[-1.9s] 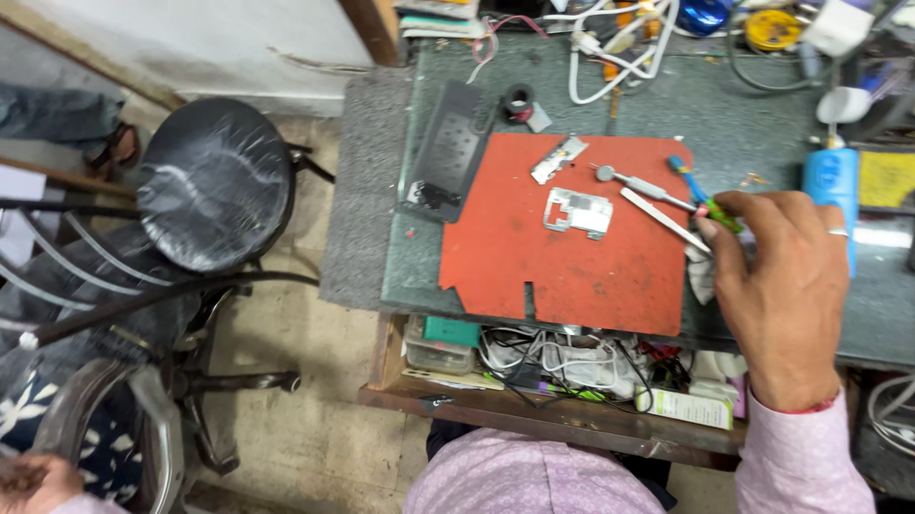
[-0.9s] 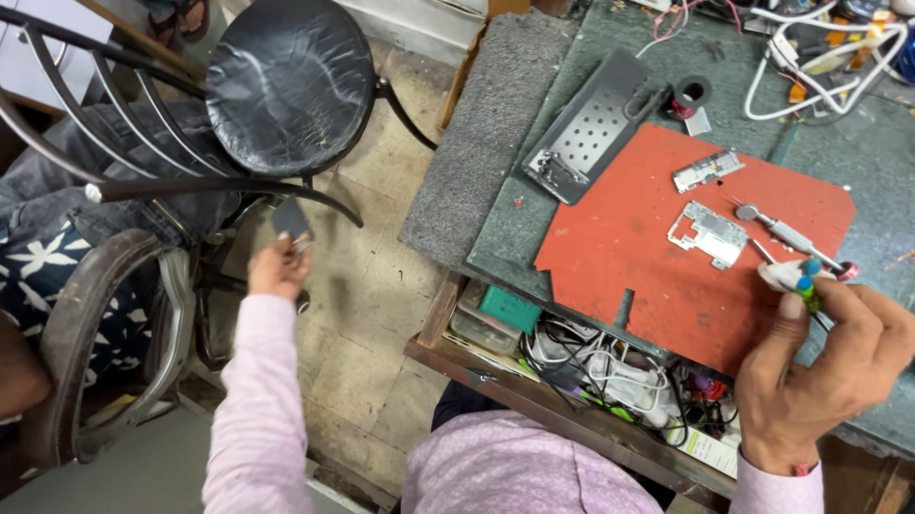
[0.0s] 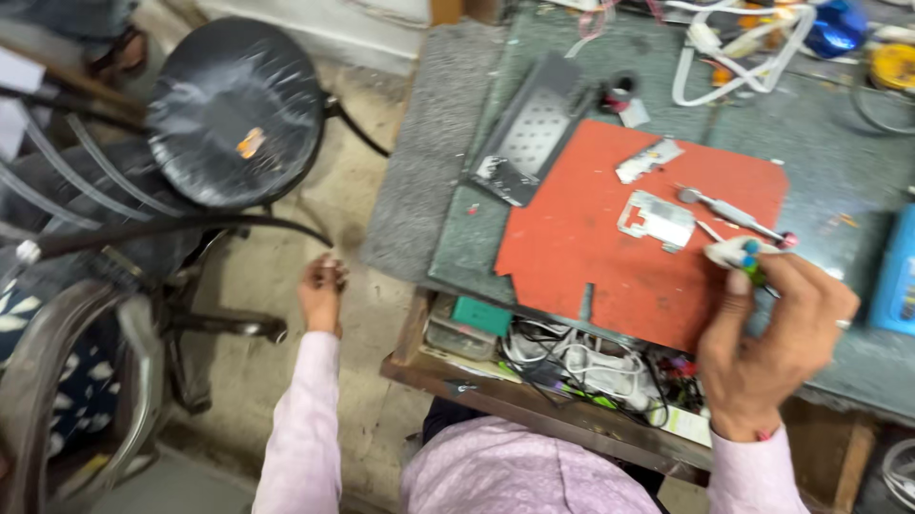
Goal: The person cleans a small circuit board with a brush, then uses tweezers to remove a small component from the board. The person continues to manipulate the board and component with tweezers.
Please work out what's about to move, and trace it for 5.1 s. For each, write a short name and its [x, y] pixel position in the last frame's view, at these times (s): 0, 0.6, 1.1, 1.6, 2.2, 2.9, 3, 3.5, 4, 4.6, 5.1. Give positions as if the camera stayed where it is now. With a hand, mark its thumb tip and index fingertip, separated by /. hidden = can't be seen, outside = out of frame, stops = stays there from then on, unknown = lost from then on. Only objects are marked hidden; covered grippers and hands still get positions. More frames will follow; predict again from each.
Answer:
blue and green toothbrush: [752, 267] outside [737, 303] [656, 281] [640, 264] [645, 253] [631, 265] [662, 252] [638, 264] stops
green notched phone motherboard: [659, 220] [677, 221] [650, 254] [634, 264] [637, 261] [630, 260] [635, 261] [633, 263] [643, 266] stops
left hand: [330, 259]/[328, 249] [658, 264]/[673, 202] [658, 282]/[680, 216] [625, 296]/[634, 232] [621, 293]/[631, 230] [617, 292]/[634, 226] [616, 293]/[634, 225] [610, 296]/[640, 219] [609, 300]/[645, 215] [612, 298]/[643, 210] [611, 297]/[644, 206]
right hand: [749, 279]/[760, 273] [908, 258]/outside [740, 323]/[757, 299] [656, 335]/[664, 290] [645, 322]/[655, 265] [644, 321]/[649, 263] [640, 326]/[641, 266] [650, 313]/[660, 263] [632, 327]/[640, 272] stops

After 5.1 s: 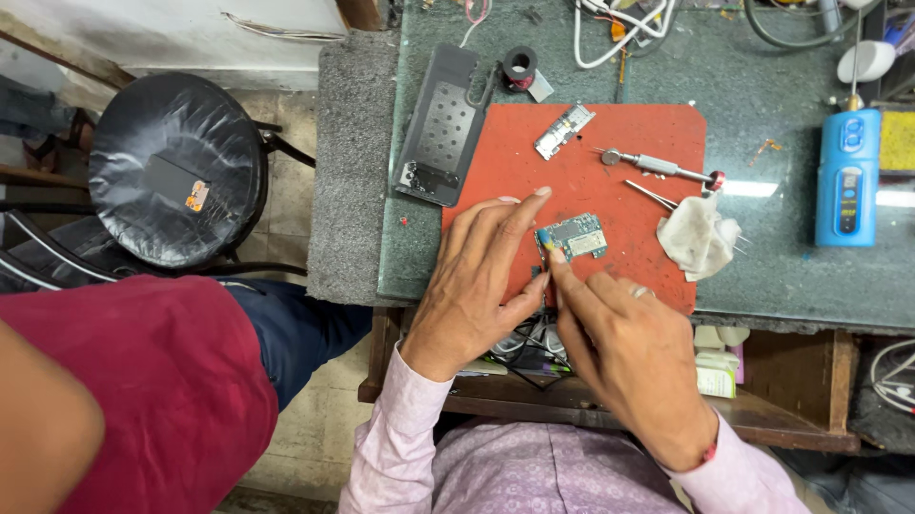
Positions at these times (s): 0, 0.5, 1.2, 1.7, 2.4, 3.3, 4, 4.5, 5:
blue and green toothbrush: [549, 243] [550, 238] [556, 236] [566, 235] [588, 222] [591, 220] [565, 237] [601, 267] [642, 266]
left hand: [542, 281]/[538, 187] [538, 278]/[538, 181] [540, 272]/[544, 184] [540, 277]/[544, 193] [543, 278]/[546, 197] [545, 275]/[548, 196] [544, 277]/[547, 197] [554, 281]/[550, 204] [552, 260]/[511, 198]
right hand: [562, 310]/[551, 250] [563, 308]/[556, 245] [569, 313]/[565, 249] [572, 305]/[571, 245] [583, 297]/[590, 239] [578, 291]/[591, 231] [572, 302]/[574, 245] [608, 300]/[609, 248] [645, 304]/[654, 255]

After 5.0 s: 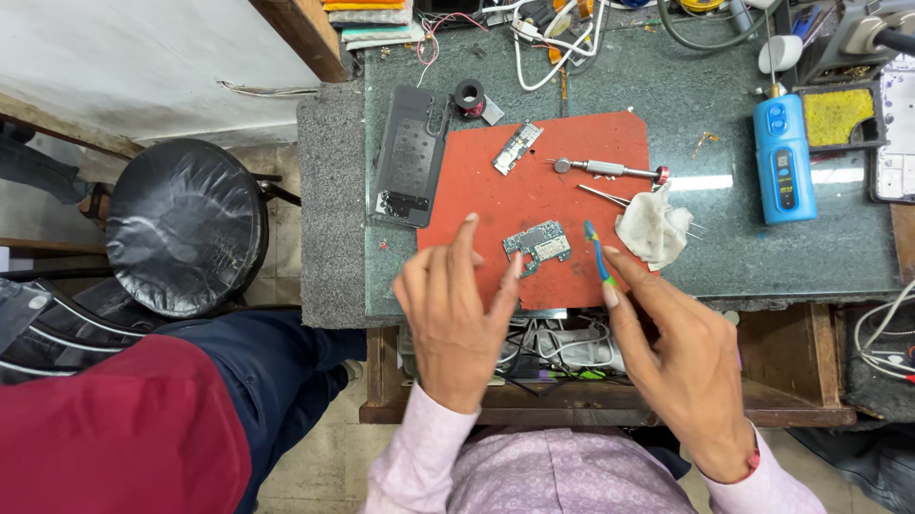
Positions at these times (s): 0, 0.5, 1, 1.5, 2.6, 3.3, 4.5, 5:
blue and green toothbrush: [602, 264] [595, 297] [605, 280] [572, 265] [559, 241] [569, 255] [568, 265] [574, 260]
green notched phone motherboard: [539, 244] [538, 256] [532, 253] [554, 255] [545, 248] [552, 247] stops
left hand: [521, 268]/[475, 216] [571, 287]/[499, 229] [548, 290]/[501, 226] [549, 296]/[523, 202] [551, 286]/[529, 193] [552, 286]/[534, 196] stops
right hand: [609, 298]/[611, 253] [620, 319]/[611, 288] [623, 307]/[616, 269] [596, 312]/[585, 270] [577, 305]/[563, 258] [587, 314]/[573, 264] [585, 321]/[570, 271] [592, 317]/[579, 270]

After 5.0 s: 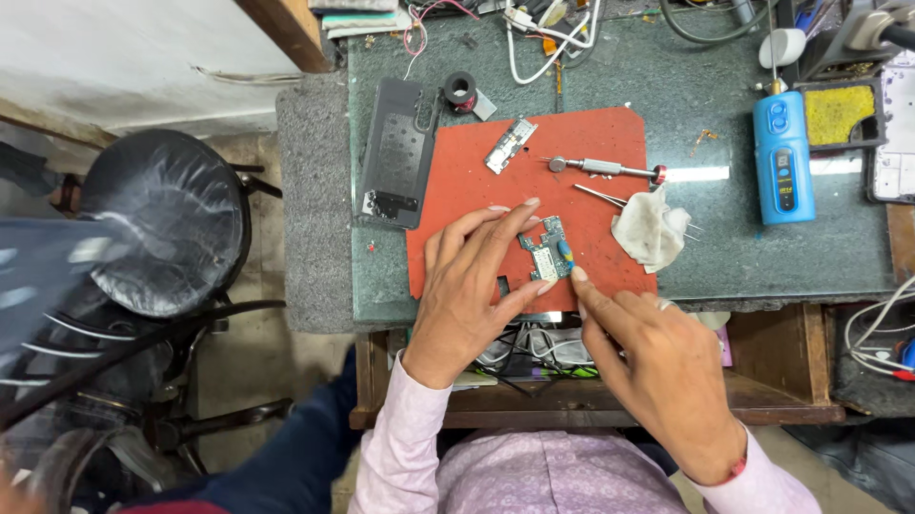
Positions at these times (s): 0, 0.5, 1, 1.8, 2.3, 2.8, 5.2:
blue and green toothbrush: [569, 258] [566, 252] [562, 237] [560, 238] [556, 240] [559, 254] [694, 140]
green notched phone motherboard: [549, 250] [542, 251] [541, 249] [541, 248] [544, 249] [552, 246] [524, 222]
crumpled white cloth: [650, 230] [650, 230] [650, 230] [650, 230] [650, 230] [650, 230] [661, 154]
left hand: [548, 287]/[528, 199] [548, 288]/[531, 199] [551, 286]/[533, 203] [550, 285]/[534, 205] [548, 283]/[534, 201] [547, 284]/[532, 200] outside
right hand: [587, 316]/[574, 269] [588, 314]/[578, 265] [584, 309]/[574, 258] [582, 305]/[570, 257] [578, 299]/[564, 256] [581, 302]/[566, 261] [702, 195]/[694, 168]

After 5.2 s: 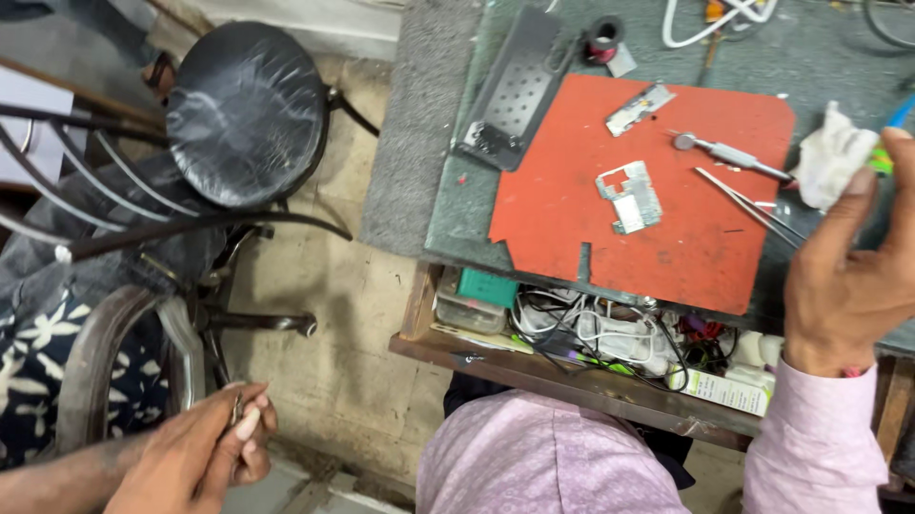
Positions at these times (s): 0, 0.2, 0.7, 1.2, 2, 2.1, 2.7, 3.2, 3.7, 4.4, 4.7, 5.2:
blue and green toothbrush: [886, 150] outside outside stops
green notched phone motherboard: [631, 197] [631, 197] [631, 188] [698, 154] stops
small dark sub-board with metal slot: [236, 410] [238, 394] [492, 269] [690, 143] [732, 143] [733, 147] [740, 157] [747, 172] [744, 190] [696, 156] [650, 175] [652, 201]
metal tweezers: [752, 207] [752, 207] [752, 207] [752, 207] [752, 207] [752, 207] [752, 207] [752, 207] [752, 207] [752, 207] [789, 181] [862, 205]
crumpled white cloth: [833, 158] [883, 140] stops
left hand: [247, 425]/[250, 387] [246, 412]/[262, 384] [494, 275]/[526, 210] [664, 174]/[700, 104] [697, 175]/[735, 91] [701, 177]/[735, 92] [700, 179]/[729, 94] [712, 189]/[745, 107] [717, 194]/[744, 128] [679, 168]/[705, 136] [633, 192]/[651, 162] [647, 210]/[666, 164]
right hand: [880, 214]/[886, 179] [880, 214]/[886, 178] [634, 221]/[668, 166] [806, 150]/[815, 125] [726, 173]/[781, 118] [727, 170]/[772, 120] [733, 171]/[791, 151] [759, 173]/[797, 168] [766, 198]/[794, 199] [798, 187]/[832, 163] [824, 208]/[829, 185] [801, 214]/[847, 199]

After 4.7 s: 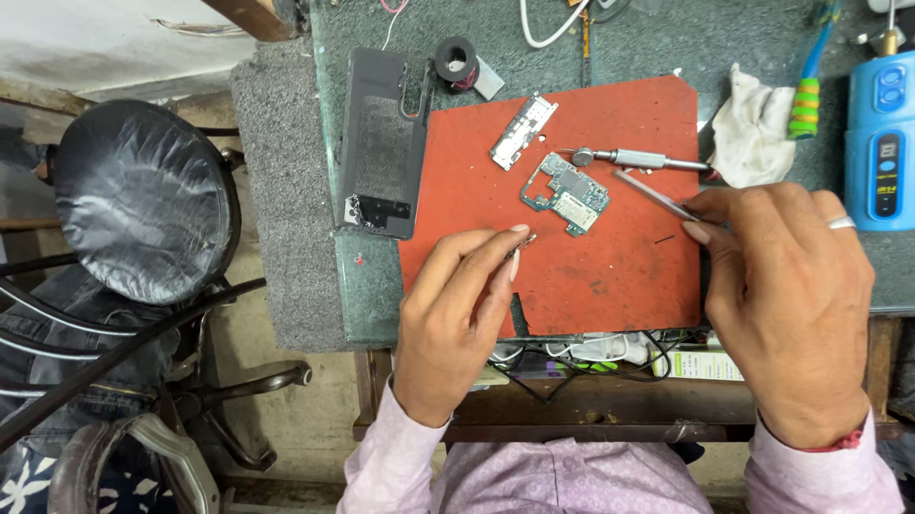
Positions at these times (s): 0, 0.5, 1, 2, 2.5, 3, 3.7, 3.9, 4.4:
small dark sub-board with metal slot: [522, 243] [533, 268] [552, 272] [542, 273] [561, 298] [571, 317] [588, 335] [590, 339] [592, 346]
metal tweezers: [669, 204] [734, 235] [677, 286] [703, 255] [708, 324] [720, 371] [734, 389] [737, 394] [753, 421]
left hand: [511, 264]/[517, 231] [534, 274]/[533, 231] [547, 284]/[551, 239] [539, 284]/[532, 231] [548, 299]/[551, 274] [560, 318]/[553, 301] [573, 334]/[555, 320] stops
right hand: [711, 225]/[708, 203] [685, 249]/[726, 225] [625, 281]/[646, 275] [642, 258]/[684, 240] [645, 293]/[694, 276] [667, 320]/[716, 313] [680, 340]/[729, 334] [682, 345]/[730, 338] [686, 362]/[739, 356]

